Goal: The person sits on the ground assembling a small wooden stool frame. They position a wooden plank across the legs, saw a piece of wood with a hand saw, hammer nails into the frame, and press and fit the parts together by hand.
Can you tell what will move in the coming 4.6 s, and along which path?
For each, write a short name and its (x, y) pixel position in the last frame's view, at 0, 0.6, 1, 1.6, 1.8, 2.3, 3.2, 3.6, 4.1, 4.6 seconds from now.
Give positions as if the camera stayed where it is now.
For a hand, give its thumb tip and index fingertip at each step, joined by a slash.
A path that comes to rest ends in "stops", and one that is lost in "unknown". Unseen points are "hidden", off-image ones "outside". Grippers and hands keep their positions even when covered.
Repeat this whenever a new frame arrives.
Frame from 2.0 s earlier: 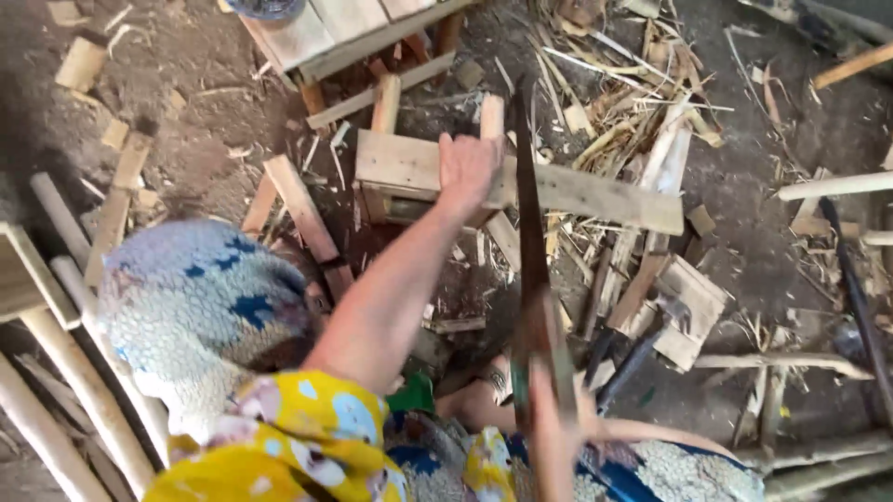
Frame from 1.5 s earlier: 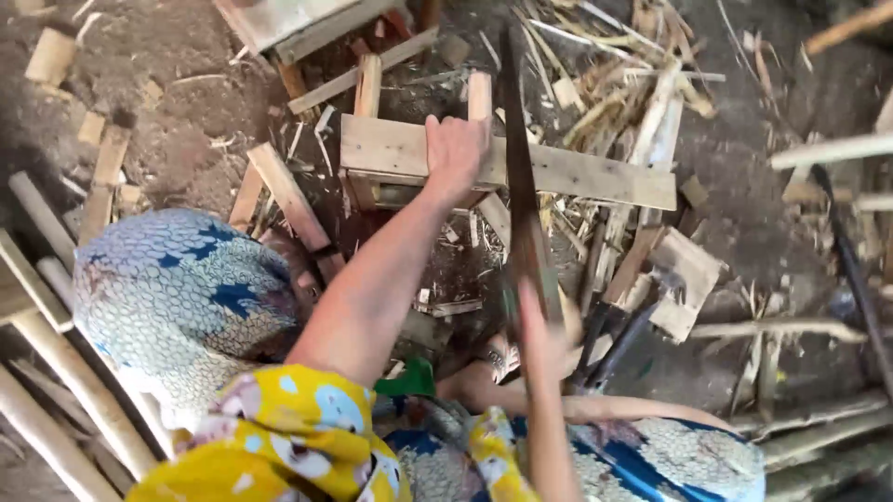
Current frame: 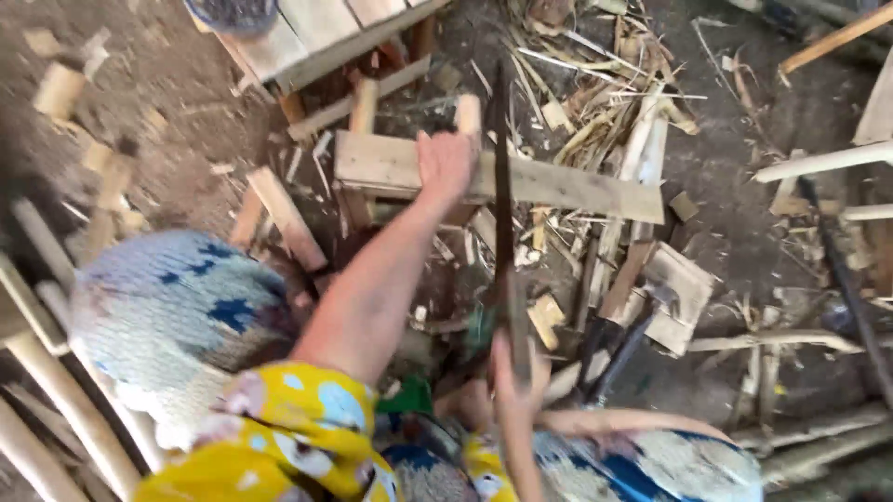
hand saw: (505, 251) (507, 254) (506, 255) (508, 183) (502, 274) (507, 235) (504, 199) (512, 186) (511, 181) (521, 184)
left hand: (470, 133)/(457, 154) (476, 135)/(466, 158) (475, 130)/(465, 165) (472, 150)/(473, 149) (469, 143)/(465, 159) (485, 136)/(478, 141) (476, 128)/(469, 165) (477, 135)/(472, 149) (477, 130)/(466, 153) (485, 136)/(477, 156)
right hand: (501, 344)/(497, 359) (508, 354)/(508, 360) (498, 379)/(507, 377) (494, 290)/(492, 291) (493, 398)/(487, 406) (495, 346)/(495, 330) (489, 294)/(485, 301) (500, 289)/(511, 292) (500, 285)/(496, 293) (513, 278)/(524, 286)

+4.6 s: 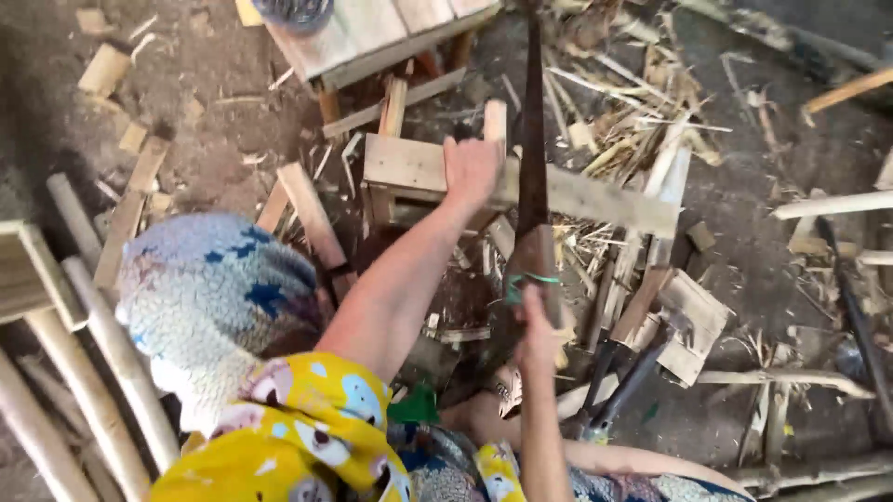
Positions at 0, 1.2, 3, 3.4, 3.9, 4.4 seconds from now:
hand saw: (533, 188) (527, 298) stops
wooden seat plank: (511, 183) (514, 179) (426, 169) (430, 168) (437, 166) (426, 162)
wooden plank offcut: hidden hidden (703, 161) (625, 228) stops
left hand: (500, 140)/(489, 160) (505, 146)/(480, 166) (487, 148)/(478, 166) (490, 139)/(477, 169) (405, 90)/(395, 88) (354, 131)/(352, 120)
right hand: (522, 282)/(533, 289) (642, 268)/(641, 269) (830, 192)/(808, 185) (736, 224)/(776, 209) (550, 179)/(564, 157) (490, 187)/(504, 145)

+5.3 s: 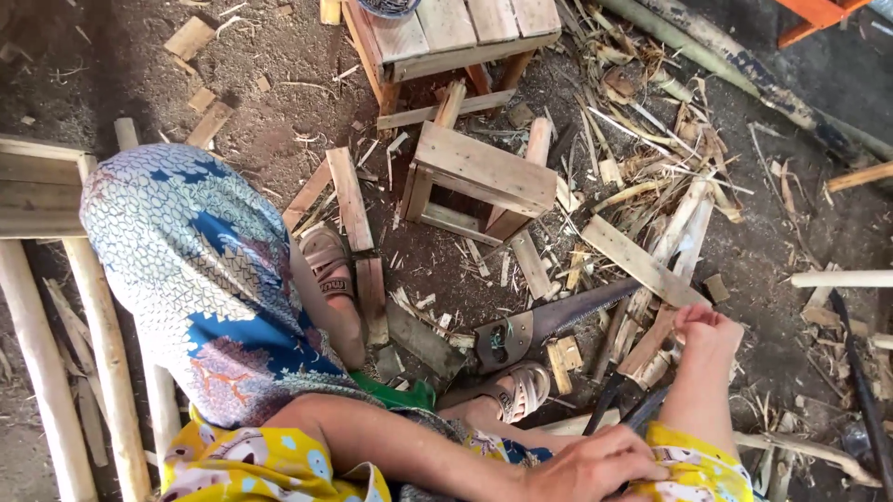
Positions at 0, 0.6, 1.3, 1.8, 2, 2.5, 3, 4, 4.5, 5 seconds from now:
wooden seat plank: (486, 167) (486, 167) (486, 167) (490, 165) (487, 170) (490, 171) (490, 169) (489, 197) (490, 194) (506, 181)
small wooden stool frame: (472, 197) (472, 197) (472, 197) (472, 197) (476, 198) (479, 201) (480, 201) (477, 224) (478, 223) (482, 234)
left hand: (644, 488)/(655, 474) (640, 501)/(643, 500) (647, 455)/(656, 449) (436, 95)/(420, 94) (442, 108)/(440, 132) (452, 114)/(431, 146) (457, 108)/(432, 141) (434, 142)/(435, 152) (421, 144)/(434, 150) (441, 123)/(457, 143)
right hand: (718, 317)/(716, 310) (701, 311)/(706, 309) (567, 238)/(566, 235) (568, 156)/(560, 169) (564, 164)/(541, 176) (547, 167)/(540, 174) (552, 168)/(547, 175) (557, 196)/(548, 212) (556, 215)/(553, 201) (587, 203)/(550, 199)

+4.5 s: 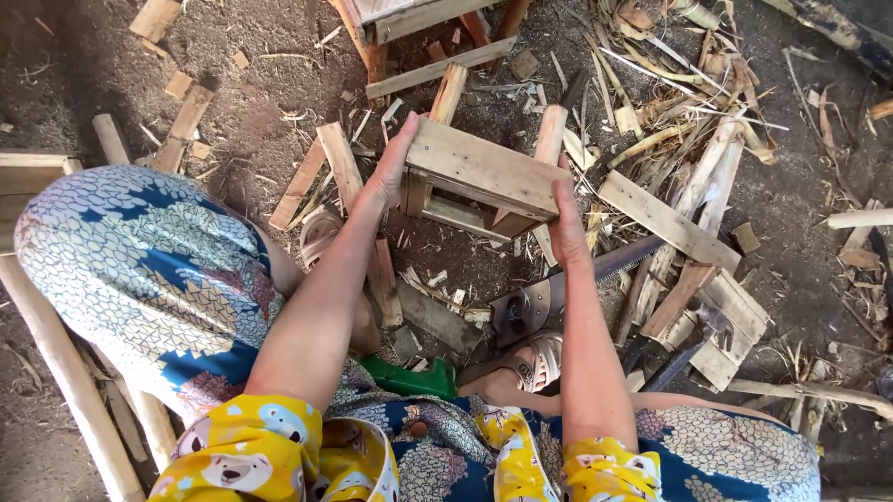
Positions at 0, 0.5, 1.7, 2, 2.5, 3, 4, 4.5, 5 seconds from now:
wooden seat plank: (487, 166) (503, 154) (481, 151) (493, 156) stops
left hand: (408, 110)/(425, 115) (428, 85)/(449, 106) (414, 105)/(444, 112) (413, 106)/(443, 112) (437, 108)/(454, 119) (457, 115)/(455, 132) (452, 124)/(447, 112) (451, 127)/(451, 132) (437, 110)/(450, 126)
right hand: (563, 178)/(559, 162) (597, 164)/(556, 160) (473, 169)/(524, 102) (450, 181)/(472, 118) (453, 168)/(485, 110) (453, 169)/(484, 112) (457, 179)/(481, 119) (456, 169)/(478, 120) (458, 169)/(482, 115)

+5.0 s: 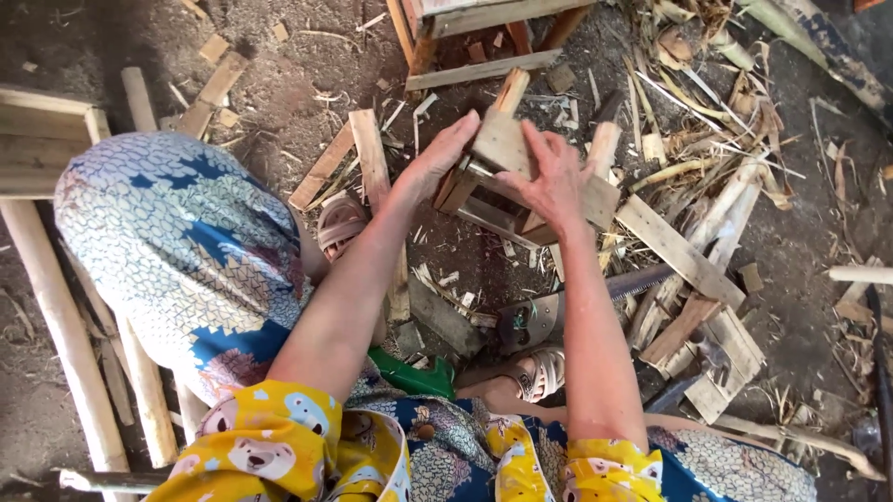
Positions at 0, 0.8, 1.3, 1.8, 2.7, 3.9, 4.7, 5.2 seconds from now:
left hand: (482, 112)/(487, 128) (478, 114)/(482, 127) (480, 103)/(490, 119) (484, 114)/(490, 119) (484, 130)/(482, 114) (483, 116)/(480, 121) (465, 110)/(488, 127) (473, 113)/(488, 124)
right hand: (490, 175)/(522, 122) (606, 188)/(613, 186) (613, 188)/(621, 180) (616, 187)/(623, 180) (617, 187)/(622, 180) (485, 176)/(528, 123) (490, 182)/(523, 112) (494, 179)/(515, 109)

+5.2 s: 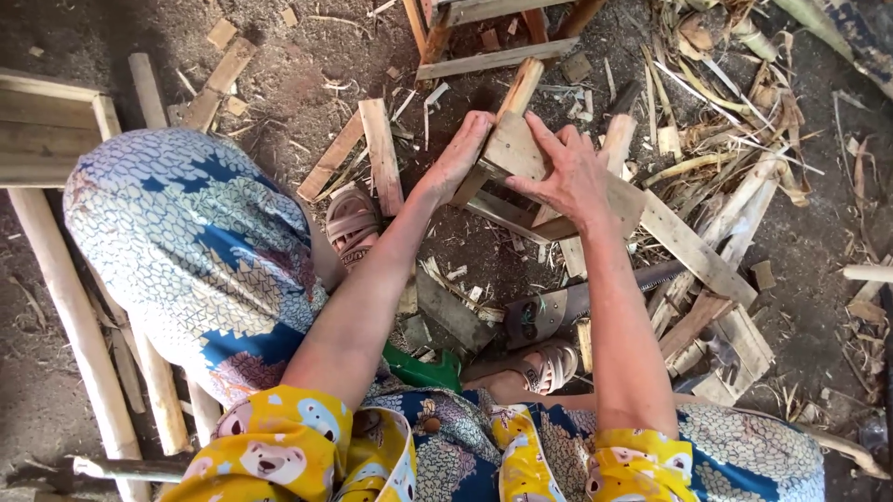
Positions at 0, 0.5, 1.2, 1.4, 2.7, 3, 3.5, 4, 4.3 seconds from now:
left hand: (485, 118)/(499, 128) (490, 124)/(502, 134) (491, 124)/(499, 133) (490, 124)/(498, 133) (476, 109)/(498, 124) (477, 112)/(496, 126) (492, 110)/(500, 127) (525, 109)/(509, 98) (528, 112)/(518, 96)

